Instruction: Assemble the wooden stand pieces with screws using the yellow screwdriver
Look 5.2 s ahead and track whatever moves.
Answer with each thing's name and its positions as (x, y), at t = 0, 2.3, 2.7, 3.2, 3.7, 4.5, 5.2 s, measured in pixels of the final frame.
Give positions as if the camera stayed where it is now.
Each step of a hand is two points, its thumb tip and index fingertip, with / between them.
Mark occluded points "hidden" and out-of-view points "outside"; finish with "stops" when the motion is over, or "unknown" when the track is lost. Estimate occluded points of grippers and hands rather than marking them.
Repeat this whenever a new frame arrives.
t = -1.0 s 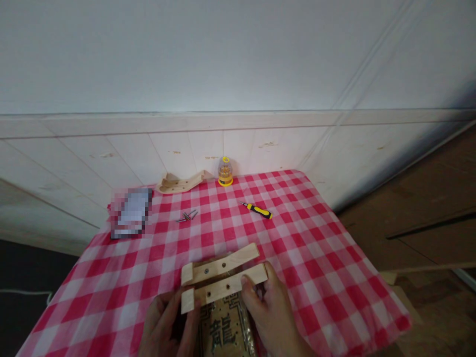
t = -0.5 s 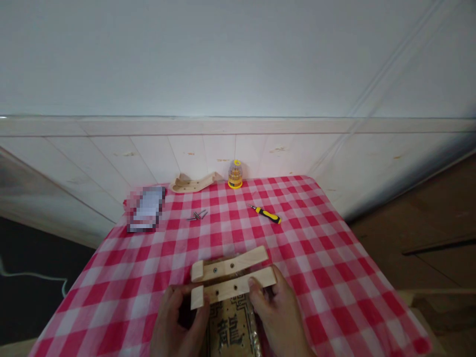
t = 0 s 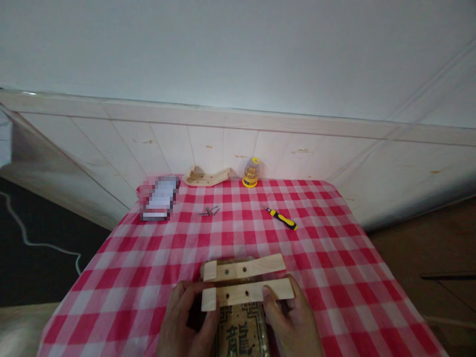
right hand: (263, 283)/(263, 288) (266, 283)/(264, 286) (265, 284)/(262, 283) (264, 285)/(262, 285) (264, 285)/(260, 283) (278, 283)/(276, 284) (238, 214)/(235, 218)

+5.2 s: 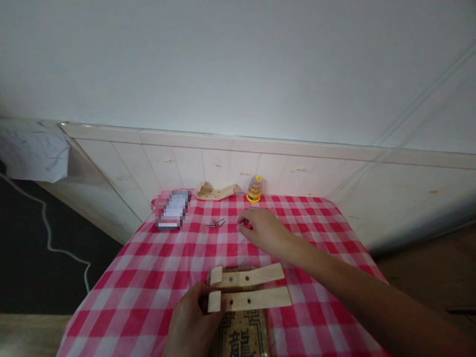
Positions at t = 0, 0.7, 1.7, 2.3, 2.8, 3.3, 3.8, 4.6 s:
right hand: (241, 225)/(239, 229) (223, 220)/(219, 218) (230, 219)/(224, 219) (302, 291)/(303, 290) (299, 303)/(296, 298) (299, 304)/(295, 299) (298, 303)/(294, 299) (301, 302)/(297, 296)

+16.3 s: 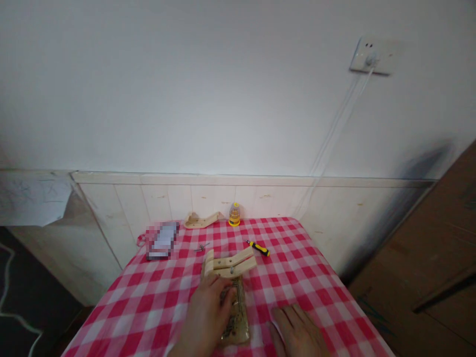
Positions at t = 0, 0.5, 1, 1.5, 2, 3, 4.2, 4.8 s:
yellow and black screwdriver: (258, 248) (258, 248) (258, 248) (259, 246) (256, 231) (236, 244) (233, 251) (233, 250)
left hand: (227, 285)/(232, 286) (246, 288)/(250, 297) (237, 284)/(243, 287) (231, 282)/(237, 279) (231, 285)/(237, 274) (233, 285)/(239, 273) stops

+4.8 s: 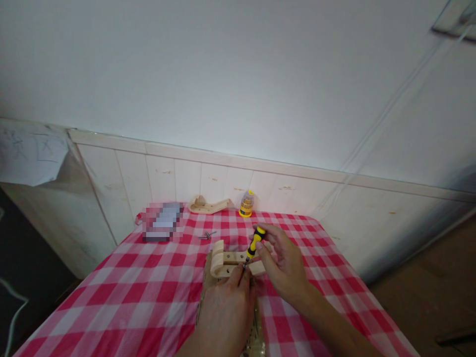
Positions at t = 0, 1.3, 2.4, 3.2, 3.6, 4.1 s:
right hand: (259, 242)/(256, 225) (251, 244)/(251, 227) stops

